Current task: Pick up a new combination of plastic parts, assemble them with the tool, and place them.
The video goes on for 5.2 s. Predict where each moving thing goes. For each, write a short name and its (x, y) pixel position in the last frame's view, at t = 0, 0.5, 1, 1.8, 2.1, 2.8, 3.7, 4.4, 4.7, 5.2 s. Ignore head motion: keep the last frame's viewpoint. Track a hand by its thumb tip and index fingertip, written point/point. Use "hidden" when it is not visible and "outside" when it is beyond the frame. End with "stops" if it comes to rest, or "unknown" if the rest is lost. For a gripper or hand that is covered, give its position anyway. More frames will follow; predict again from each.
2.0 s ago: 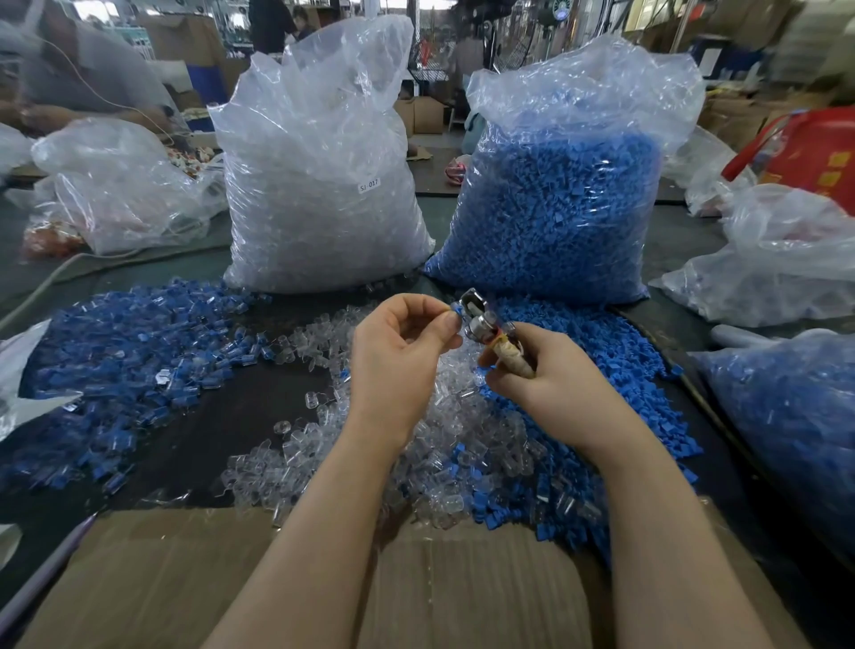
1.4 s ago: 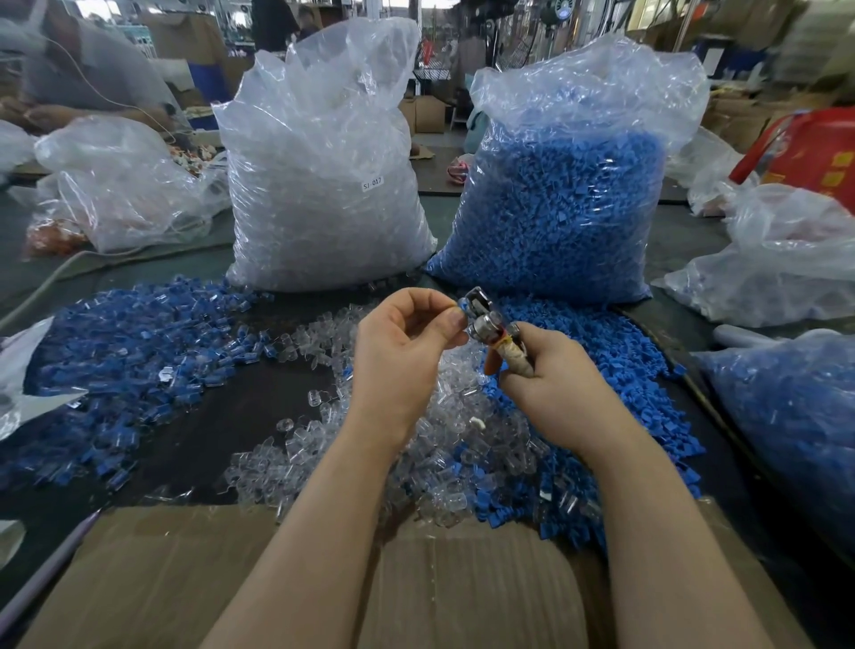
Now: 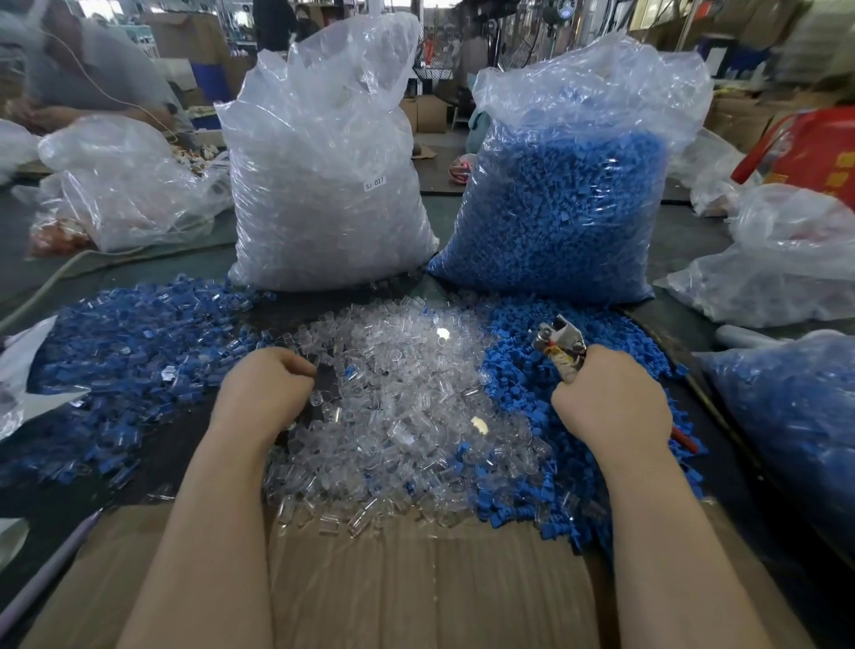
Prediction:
metal crimping pliers: (564, 348) (554, 358) (554, 332) (529, 325) (572, 355) (535, 354) (539, 306) (522, 294) (520, 294) (506, 292)
small clear plastic shell: hidden hidden (416, 336) (455, 339) (451, 336) (462, 348) (469, 347) (480, 329) (473, 314) (472, 318)
left hand: (299, 383)/(317, 373) (338, 386)/(343, 393) (410, 340)/(419, 331) (455, 343)/(459, 331) (453, 345)/(456, 333) (460, 353)/(453, 347) (467, 346)/(456, 340) (482, 333)/(477, 328) (476, 326)/(472, 319) (478, 329)/(476, 321)
right hand: (569, 378)/(585, 378) (562, 390)/(576, 386) (546, 354)/(560, 364) (525, 351)/(532, 361) (573, 390)/(595, 389) (545, 377)/(560, 386) (515, 337)/(523, 340) (491, 320)/(496, 325) (488, 320)/(499, 325) (488, 323)/(493, 330)

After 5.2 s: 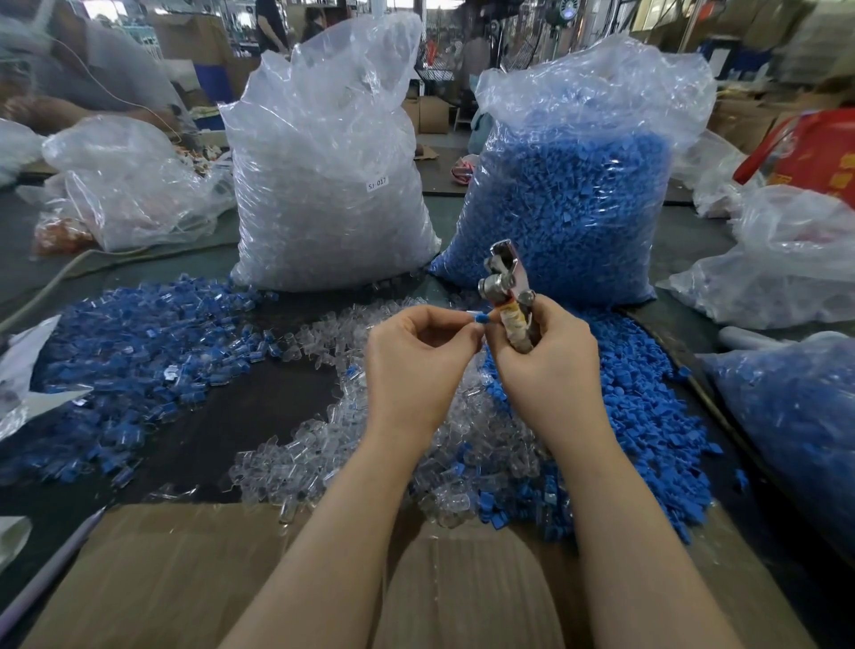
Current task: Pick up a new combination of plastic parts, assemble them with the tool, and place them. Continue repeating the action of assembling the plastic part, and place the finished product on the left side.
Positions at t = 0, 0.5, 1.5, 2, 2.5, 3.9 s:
metal crimping pliers: (508, 293) (496, 322) (485, 328) (545, 334) (560, 349) (563, 361)
small clear plastic shell: (474, 318) (447, 306) (454, 308) (292, 394) hidden hidden
small blue plastic insert: (481, 317) (450, 302) (456, 302) (292, 390) hidden hidden
left hand: (480, 329)/(478, 322) (448, 312)/(444, 309) (453, 315)/(448, 311) (271, 379)/(286, 377) (267, 381)/(288, 372) (361, 381)/(353, 366)
right hand: (489, 324)/(495, 330) (486, 359)/(484, 356) (491, 365)/(484, 365) (548, 361)/(555, 368) (567, 382)/(578, 378) (572, 396)/(586, 394)

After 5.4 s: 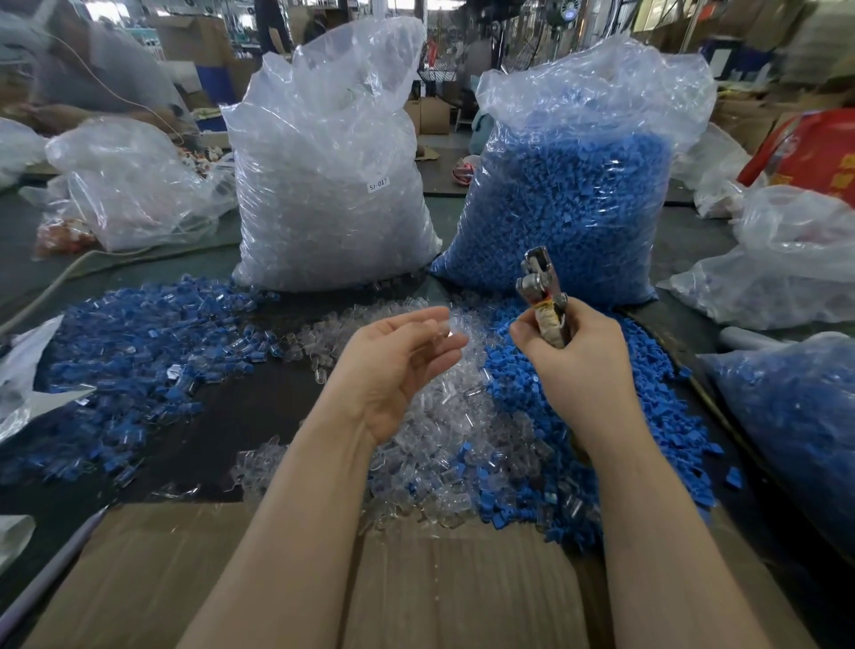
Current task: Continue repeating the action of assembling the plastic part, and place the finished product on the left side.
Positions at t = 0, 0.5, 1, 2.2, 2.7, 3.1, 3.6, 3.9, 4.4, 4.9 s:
metal crimping pliers: (542, 294) (534, 282) (533, 282) (523, 283) (506, 300) (492, 323) (492, 322) (489, 321) (535, 328) (555, 340)
small clear plastic shell: (445, 325) (475, 320) (473, 319) (478, 304) (464, 307) (460, 299) (465, 301) (463, 299) (285, 370) hidden
small blue plastic insert: hidden (485, 317) (484, 315) (485, 301) (466, 303) (463, 295) (467, 295) (464, 293) (288, 369) hidden
left hand: (438, 328)/(452, 319) (478, 322)/(482, 317) (472, 330)/(468, 317) (482, 314)/(479, 302) (461, 310)/(462, 305) (457, 307)/(458, 301) (459, 309)/(463, 303) (457, 307)/(461, 301) (277, 364)/(282, 360) (266, 392)/(282, 389)
right hand: (514, 320)/(523, 335) (494, 314)/(500, 322) (494, 310)/(499, 321) (491, 304)/(497, 312) (485, 331)/(483, 331) (478, 354)/(481, 352) (494, 363)/(480, 360) (487, 356)/(480, 354) (528, 350)/(542, 361) (553, 369)/(569, 373)

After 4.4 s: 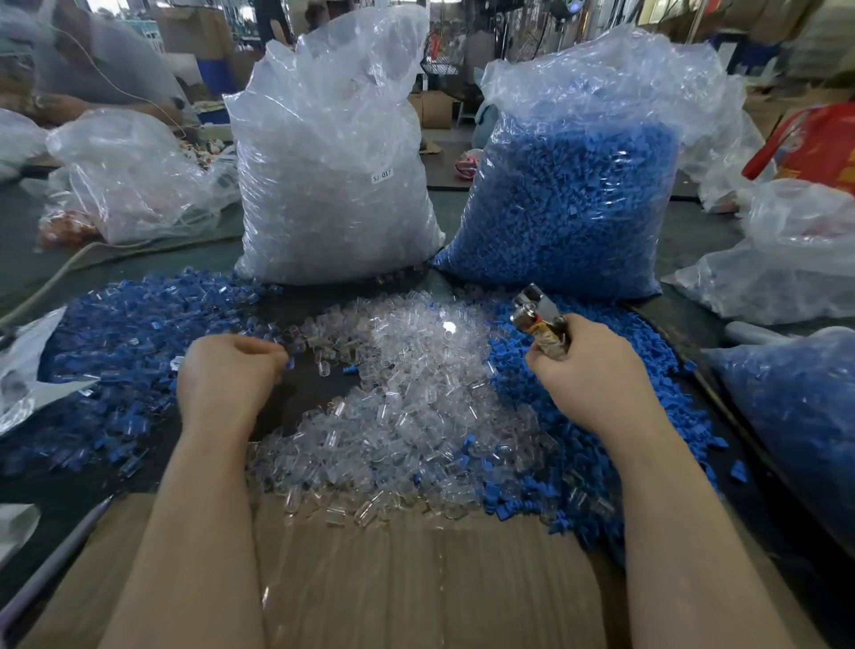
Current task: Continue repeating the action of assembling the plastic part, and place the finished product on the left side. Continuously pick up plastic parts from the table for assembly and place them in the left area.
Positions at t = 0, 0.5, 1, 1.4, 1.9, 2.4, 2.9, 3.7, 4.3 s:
metal crimping pliers: (540, 321) (559, 334) (556, 353) (550, 353) (547, 360) (542, 351) (529, 301) (526, 289) (524, 286)
small clear plastic shell: hidden hidden hidden (355, 335) (410, 322) (443, 321) (474, 330) (485, 314) (489, 312)
small blue plastic insert: hidden hidden hidden hidden hidden hidden (505, 333) (493, 313) (496, 310)
left hand: (280, 356)/(285, 352) (269, 384)/(285, 382) (334, 374)/(336, 354) (360, 335)/(356, 331) (408, 331)/(411, 322) (443, 318)/(442, 327) (472, 334)/(472, 330) (482, 318)/(484, 313) (491, 319)/(490, 308)
right hand: (532, 344)/(547, 354) (557, 363)/(573, 366) (564, 385)/(578, 384) (558, 382)/(572, 381) (560, 391)/(574, 388) (557, 376)/(565, 387) (509, 331)/(510, 334) (497, 316)/(512, 324) (501, 319)/(504, 323)

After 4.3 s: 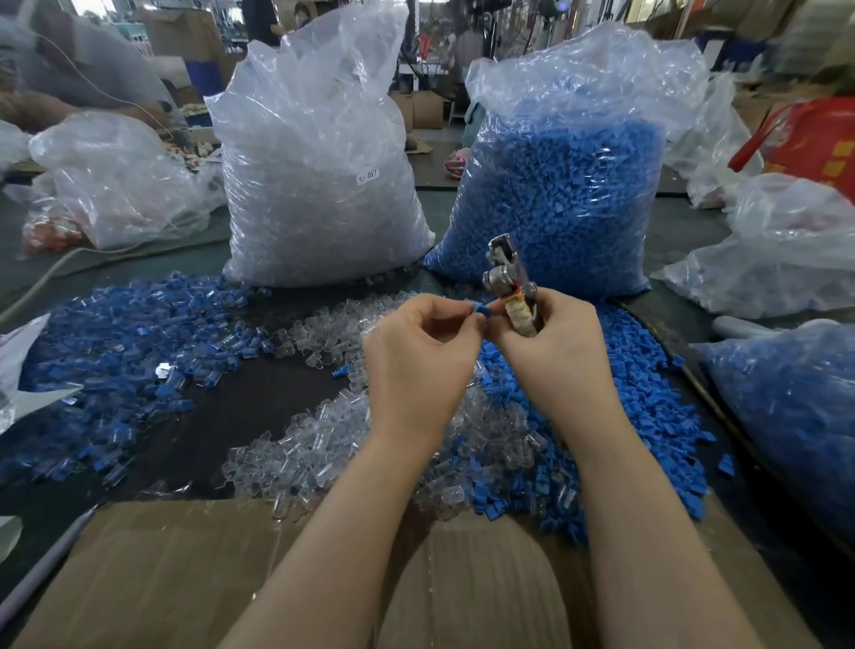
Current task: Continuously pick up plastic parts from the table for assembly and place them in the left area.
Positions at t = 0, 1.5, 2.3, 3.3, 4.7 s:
metal crimping pliers: (510, 284) (485, 318) (535, 314) (551, 357) (512, 294)
small clear plastic shell: (476, 310) (455, 295) hidden hidden hidden
small blue plastic insert: (482, 309) (457, 290) hidden hidden hidden
left hand: (478, 318)/(476, 307) (450, 303)/(451, 299) (246, 380)/(258, 383) (314, 377)/(329, 366) (466, 336)/(467, 324)
right hand: (488, 317)/(491, 322) (491, 352)/(478, 355) (531, 343)/(534, 346) (561, 387)/(576, 385) (490, 328)/(500, 319)

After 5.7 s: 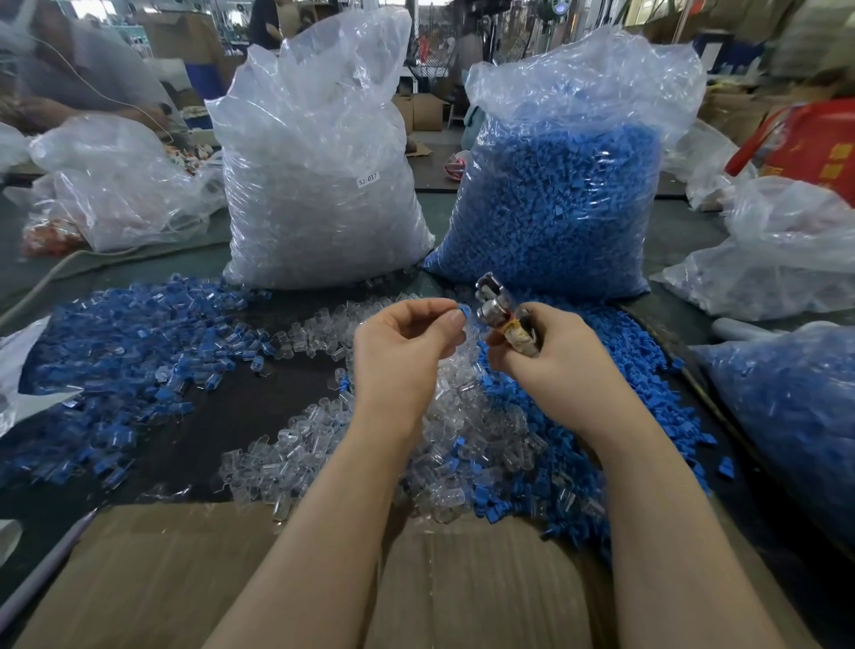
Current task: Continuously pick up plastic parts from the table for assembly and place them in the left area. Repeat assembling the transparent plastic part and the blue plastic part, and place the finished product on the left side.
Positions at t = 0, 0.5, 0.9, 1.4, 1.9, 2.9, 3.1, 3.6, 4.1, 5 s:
metal crimping pliers: (504, 314) (493, 321) (492, 322) (516, 316) (541, 323) (549, 358) (548, 358) (560, 325) (563, 302) (528, 289)
small clear plastic shell: (462, 313) (464, 304) (463, 302) (366, 330) hidden hidden hidden hidden hidden hidden
small blue plastic insert: (465, 310) (467, 300) (464, 298) (369, 329) hidden hidden hidden hidden hidden hidden
small clear plastic shell: hidden hidden hidden hidden hidden hidden hidden (388, 334) (441, 331) (457, 330)
left hand: (459, 318)/(458, 308) (462, 309)/(461, 300) (457, 309)/(458, 300) (363, 333)/(368, 326) (238, 371)/(253, 375) (356, 384)/(349, 379) (362, 385)/(356, 380) (388, 337)/(387, 333) (444, 334)/(442, 336) (456, 339)/(454, 326)
right hand: (488, 343)/(499, 346) (484, 354)/(491, 349) (494, 356)/(485, 351) (510, 346)/(517, 351) (534, 351)/(545, 355) (557, 391)/(572, 390) (554, 387)/(572, 392) (560, 352)/(575, 355) (550, 322)/(563, 335) (495, 313)/(504, 320)

